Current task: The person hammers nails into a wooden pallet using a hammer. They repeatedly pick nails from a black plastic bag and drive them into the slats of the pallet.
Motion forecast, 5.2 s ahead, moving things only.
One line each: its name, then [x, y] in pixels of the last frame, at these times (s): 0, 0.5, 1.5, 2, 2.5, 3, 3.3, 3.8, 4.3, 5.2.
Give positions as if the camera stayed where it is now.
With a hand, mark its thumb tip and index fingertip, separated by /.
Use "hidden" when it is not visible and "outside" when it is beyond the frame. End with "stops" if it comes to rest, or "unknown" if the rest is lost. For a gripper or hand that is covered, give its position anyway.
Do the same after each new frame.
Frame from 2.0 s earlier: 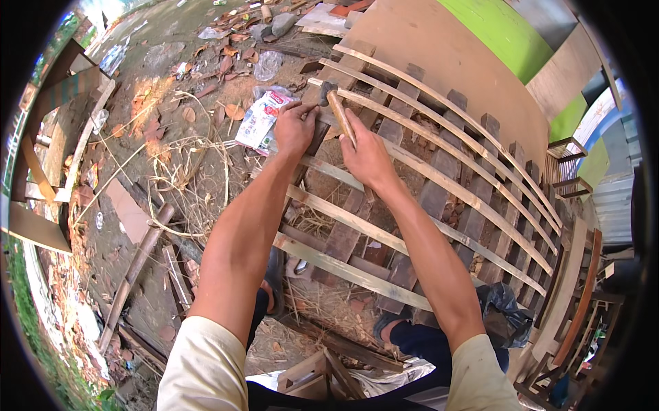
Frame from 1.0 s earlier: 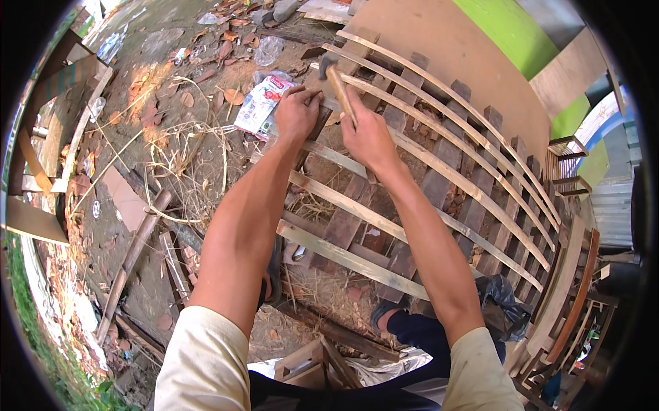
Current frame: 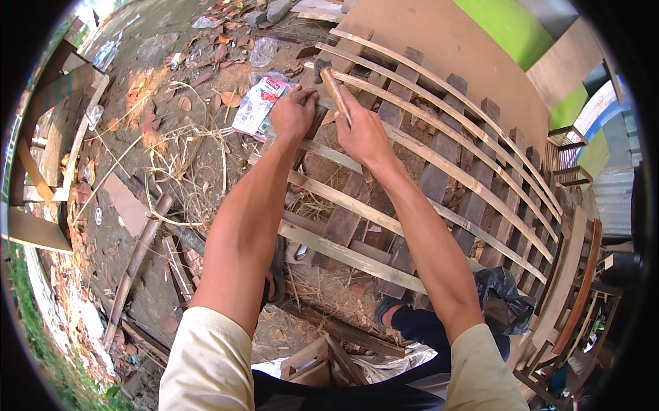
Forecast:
wooden-handled claw hammer: [337, 98] [336, 93] [335, 101] [355, 76] [337, 102] [342, 94] [333, 104] [332, 101] [343, 108] [524, 265]
black plastic bag of nails: [505, 299] [505, 299] [505, 299] [505, 299] [505, 299] [505, 299] [505, 299] [505, 299] [505, 299] [487, 304]
left hand: [314, 95]/[311, 90] [315, 101]/[308, 90] [322, 114]/[298, 87] [320, 118]/[294, 88] [324, 117]/[297, 87] [324, 117]/[296, 87] [322, 117]/[295, 87] [321, 118]/[293, 86] [309, 112]/[295, 88] [474, 285]/[470, 278]
right hand: [340, 114]/[346, 85] [337, 110]/[344, 84] [341, 112]/[346, 85] [352, 93]/[363, 63] [343, 119]/[345, 93] [342, 120]/[348, 91] [340, 125]/[343, 98] [340, 123]/[342, 94] [346, 133]/[354, 103] [513, 274]/[506, 278]

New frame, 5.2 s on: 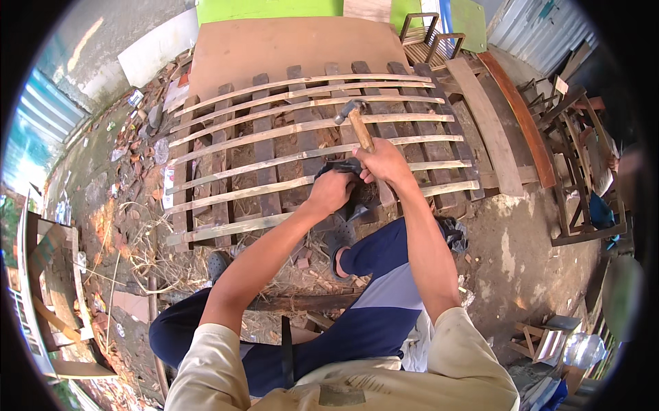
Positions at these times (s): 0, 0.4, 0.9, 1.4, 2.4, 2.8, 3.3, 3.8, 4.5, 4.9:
wooden-handled claw hammer: [362, 136] [369, 132] [372, 132] [354, 135] [296, 130] [374, 135] [448, 134] [456, 134] stops
small metal nail: hidden hidden hidden [344, 160] [290, 170] [319, 154] [359, 101] [377, 104] [401, 101] [434, 97]
left hand: [353, 186]/[348, 184] [356, 177]/[348, 181] [345, 176]/[342, 178] [344, 163]/[341, 162] [284, 162]/[282, 158] [315, 150]/[316, 150] [362, 104]/[358, 104] [381, 106]/[380, 105] [402, 102]/[402, 101] [437, 97]/[436, 95]
right hand: [354, 149]/[362, 158] [363, 150]/[373, 161] [366, 150]/[377, 158] [352, 161]/[360, 154] [287, 162]/[294, 150] [366, 161]/[374, 157] [437, 146]/[445, 146] [449, 144]/[459, 143] stops

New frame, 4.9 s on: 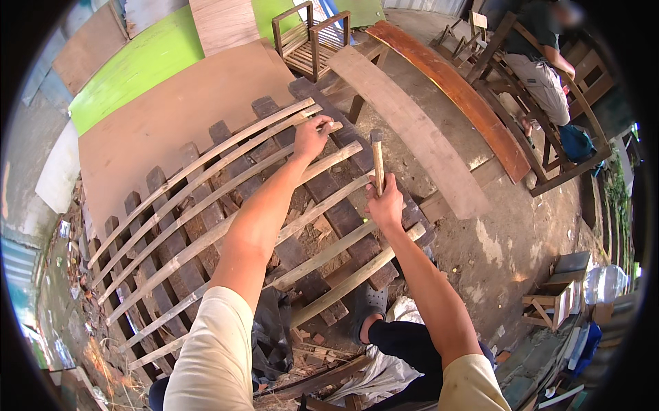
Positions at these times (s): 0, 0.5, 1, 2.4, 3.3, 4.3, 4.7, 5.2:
wooden-handled claw hammer: [379, 167] [378, 144] [365, 132] [354, 130] [356, 128] [358, 129] [370, 117] [358, 124]
left hand: [333, 123]/[331, 120] [340, 122]/[337, 121] [335, 123]/[335, 120] [335, 125]/[335, 123] [317, 154]/[303, 133] unknown
right hand: [370, 185]/[378, 182] [365, 160]/[376, 163] [354, 147]/[366, 149] [350, 144]/[361, 145] [352, 140]/[364, 142] [356, 145]/[362, 145] [362, 140]/[367, 135] [358, 146]/[360, 137]

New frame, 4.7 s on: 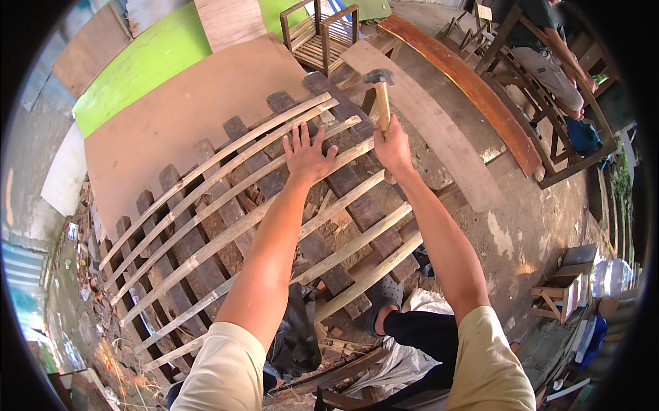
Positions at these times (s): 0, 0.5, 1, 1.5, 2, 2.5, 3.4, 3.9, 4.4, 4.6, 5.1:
wooden-handled claw hammer: [384, 111] [372, 118] [367, 130] [355, 218] [318, 270] [321, 261] [327, 263] [335, 265] [328, 274] [323, 281] [324, 293]
black plastic bag of nails: [295, 329] [295, 329] [295, 329] [295, 329] [277, 325] [282, 304] [290, 304] [293, 313] [286, 315] [282, 310] [284, 338]
right hand: [377, 133]/[382, 128] [373, 139]/[374, 131] [375, 154]/[375, 149] [348, 243]/[361, 240] [309, 305]/[317, 293] [331, 291]/[328, 277] [335, 293]/[334, 282] [341, 294]/[341, 283] [337, 303]/[337, 291] [334, 308]/[333, 295] [332, 320]/[337, 307]

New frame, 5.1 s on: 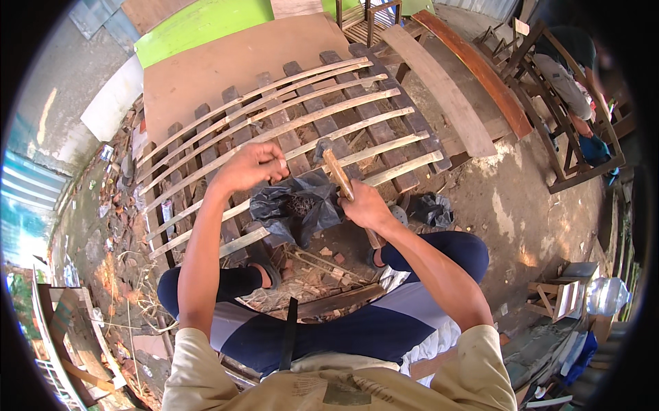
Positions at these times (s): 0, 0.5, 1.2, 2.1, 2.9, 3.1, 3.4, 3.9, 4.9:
wooden-handled claw hammer: [341, 178] [363, 139] [361, 143] [327, 98] [323, 94] [324, 92] [323, 92] [326, 90] [336, 83]
small metal nail: [282, 164] [305, 98] [305, 96] [310, 98] [311, 98] [310, 100] [308, 97] hidden hidden
left hand: [284, 162]/[282, 166] [308, 96]/[305, 95] [308, 95]/[306, 94] [313, 98]/[312, 97] [311, 99]/[311, 96] [310, 101]/[310, 97] [306, 103]/[308, 96] unknown
right hand: [343, 202]/[348, 195] [356, 152]/[364, 149] [356, 156]/[361, 155] [322, 107]/[336, 112] [320, 103]/[333, 107] [319, 106]/[332, 110] [319, 103]/[333, 108] [322, 99]/[332, 105] [322, 93]/[333, 105]

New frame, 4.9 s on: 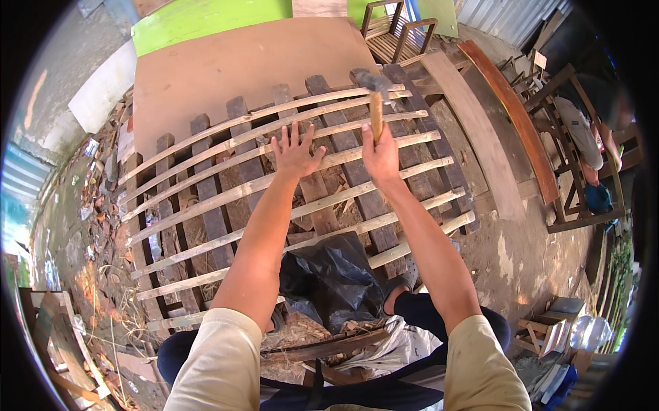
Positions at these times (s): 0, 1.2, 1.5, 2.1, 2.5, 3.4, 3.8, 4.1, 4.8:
wooden-handled claw hammer: [377, 117] [393, 212] [361, 262] [370, 251] [368, 261] [364, 253] [385, 227] [381, 236] [381, 239]
small metal nail: hidden hidden hidden hidden [342, 295] [329, 285] [287, 130] [294, 134] [294, 133]
right hand: [360, 128]/[367, 142] [376, 231]/[386, 242] [350, 285]/[356, 279] [356, 275]/[368, 269] [348, 295]/[361, 286] [342, 286]/[353, 275] [360, 250]/[374, 246] [359, 260]/[373, 259] [361, 262]/[372, 262]

